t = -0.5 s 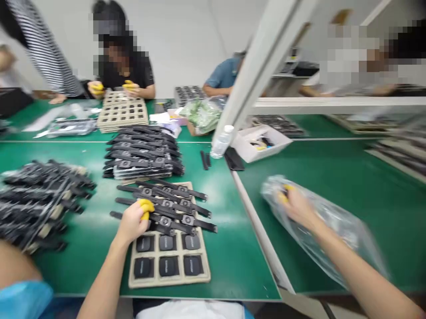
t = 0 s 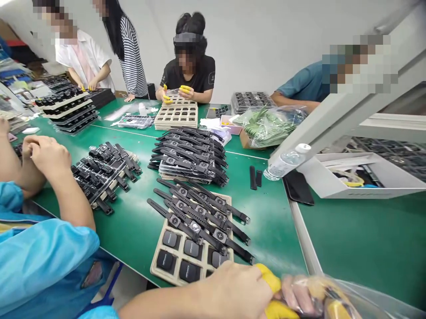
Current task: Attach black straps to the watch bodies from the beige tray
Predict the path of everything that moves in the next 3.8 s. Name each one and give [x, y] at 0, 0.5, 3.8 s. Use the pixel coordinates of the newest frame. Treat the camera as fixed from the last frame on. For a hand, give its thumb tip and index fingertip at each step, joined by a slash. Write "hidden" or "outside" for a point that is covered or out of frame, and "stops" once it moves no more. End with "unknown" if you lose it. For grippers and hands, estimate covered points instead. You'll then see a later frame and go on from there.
clear plastic bag: [353, 300] [342, 317] hidden
left hand: [282, 316]/[271, 290] [248, 252]/[254, 247] [223, 285]/[236, 278]

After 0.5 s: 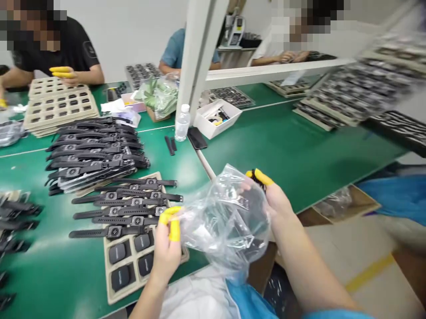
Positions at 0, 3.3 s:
left hand: [176, 220]/[180, 211] [173, 260]/[180, 244]
right hand: [260, 165]/[256, 172] [347, 169]/[339, 162]

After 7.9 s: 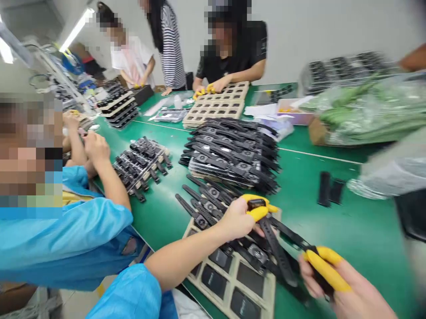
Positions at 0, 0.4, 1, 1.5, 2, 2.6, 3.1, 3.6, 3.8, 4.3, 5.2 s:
black watch body: [257, 206] [288, 245] [294, 244] [303, 242] [254, 264] [252, 273] stops
black watch body: [222, 258] [222, 258] [222, 258] [222, 258] [222, 258] [222, 258] [241, 243] [266, 223] [272, 234] [276, 236] [279, 251]
black watch strap pair: [303, 253] [296, 272] [296, 270] [318, 265] [275, 286] [284, 306] [284, 306] [284, 306] [284, 306] [284, 306] hidden
black watch strap pair: hidden hidden hidden hidden hidden hidden hidden [368, 309] [289, 273] [288, 263] [295, 276]
left hand: [272, 209]/[268, 200] [271, 242]/[310, 244] [288, 246]/[308, 239] [291, 247]/[316, 231] [222, 231]/[230, 238] [204, 247]/[209, 247] [220, 253]/[215, 251] [270, 231]/[272, 220] [258, 232]/[289, 229] [261, 232]/[292, 231] [275, 255]/[283, 245]
right hand: [306, 258]/[306, 263] [293, 248]/[290, 258] [306, 247]/[305, 259] [317, 256]/[304, 253] [296, 301]/[293, 307] outside unknown

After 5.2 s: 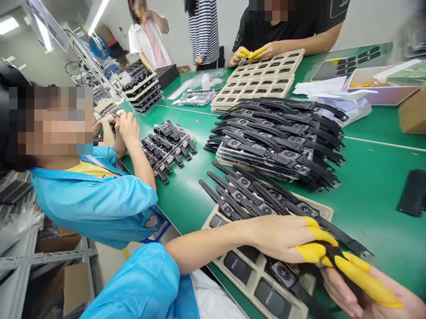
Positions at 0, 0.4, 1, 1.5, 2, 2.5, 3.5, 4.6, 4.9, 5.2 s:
black watch body: [328, 251] [324, 239] [332, 236] [337, 243] [343, 246] [344, 249] [341, 252] [305, 230] [257, 237] [256, 244]
black watch strap pair: [349, 282] [357, 300] [328, 263] [318, 268] [324, 267] [322, 268] [325, 272] [327, 258] [271, 254] [271, 265]
left hand: [323, 254]/[335, 246] [346, 254]/[341, 242] [323, 240]/[357, 236] [313, 237]/[365, 246] [332, 249]/[376, 250] [326, 249]/[375, 254] [324, 253]/[360, 250] [276, 220]/[304, 211] [229, 209]/[234, 216] [234, 217]/[240, 222]

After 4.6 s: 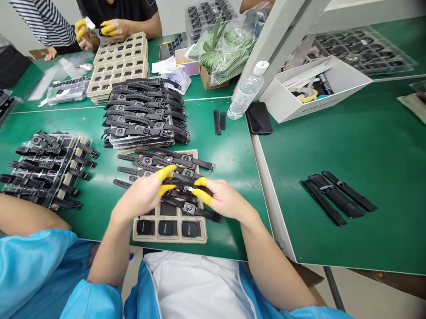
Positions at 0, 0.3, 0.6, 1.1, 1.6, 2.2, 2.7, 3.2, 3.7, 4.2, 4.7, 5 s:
black watch body: [181, 181] [166, 205] [168, 209] stops
black watch body: [142, 207] [142, 207] [142, 205] [143, 202] [144, 199] [186, 170] [187, 175] [192, 177] [189, 179] [181, 177] [179, 170] [187, 179]
black watch strap pair: [198, 188] [181, 207] [185, 214] [187, 212] [187, 212] hidden hidden hidden hidden hidden hidden hidden
black watch strap pair: hidden hidden hidden hidden [284, 177] [191, 184] [197, 188] [201, 185] [197, 191] [200, 190] [196, 187] [193, 193]
left hand: [166, 186]/[176, 169] [141, 198]/[148, 200] [148, 201]/[155, 201] [140, 215]/[141, 213] [139, 207]/[144, 196] [184, 177]/[194, 165] [183, 178]/[198, 169] [190, 182]/[197, 173] [188, 183]/[196, 177] [189, 182]/[190, 174] [179, 169]/[183, 161] [181, 183]/[198, 172]
right hand: [193, 192]/[192, 191] [189, 209]/[189, 212] [196, 219]/[195, 218] [324, 203]/[333, 202] [302, 182]/[303, 183] [189, 177]/[188, 182] [191, 180]/[191, 184] [195, 174]/[198, 184] [190, 177]/[194, 188] [193, 178]/[193, 184] [190, 178]/[195, 184] [184, 184]/[188, 191]

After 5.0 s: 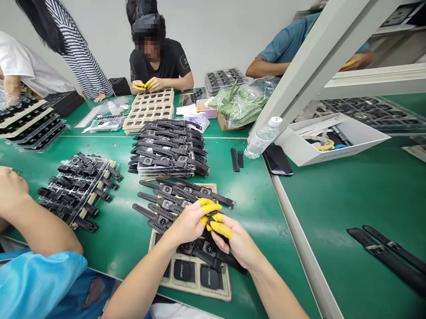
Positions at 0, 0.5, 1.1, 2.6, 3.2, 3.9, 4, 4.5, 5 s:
black watch body: [211, 214] [210, 213] [212, 217] [163, 239] [163, 239] [163, 239] [163, 239] [163, 239] hidden
black watch body: [211, 278] [211, 278] [211, 278] [211, 278] hidden hidden hidden [215, 276] [188, 181]
bunch of black straps: [389, 253] [389, 253] [389, 253] [389, 253] [370, 241] [352, 229] [304, 214] [251, 205] [251, 198]
black watch strap pair: [217, 230] [211, 233] [214, 237] [179, 250] [179, 250] [179, 250] [179, 250] [179, 250] hidden
left hand: [203, 217]/[222, 209] [203, 215]/[219, 208] [210, 223]/[219, 212] [202, 288]/[201, 283] [207, 283]/[207, 285] [199, 273]/[204, 274] [200, 274]/[204, 274] [205, 278]/[209, 279] [193, 187]/[189, 182]
right hand: [209, 220]/[211, 228] [213, 216]/[214, 224] [214, 215]/[218, 225] [311, 243]/[325, 232] unknown

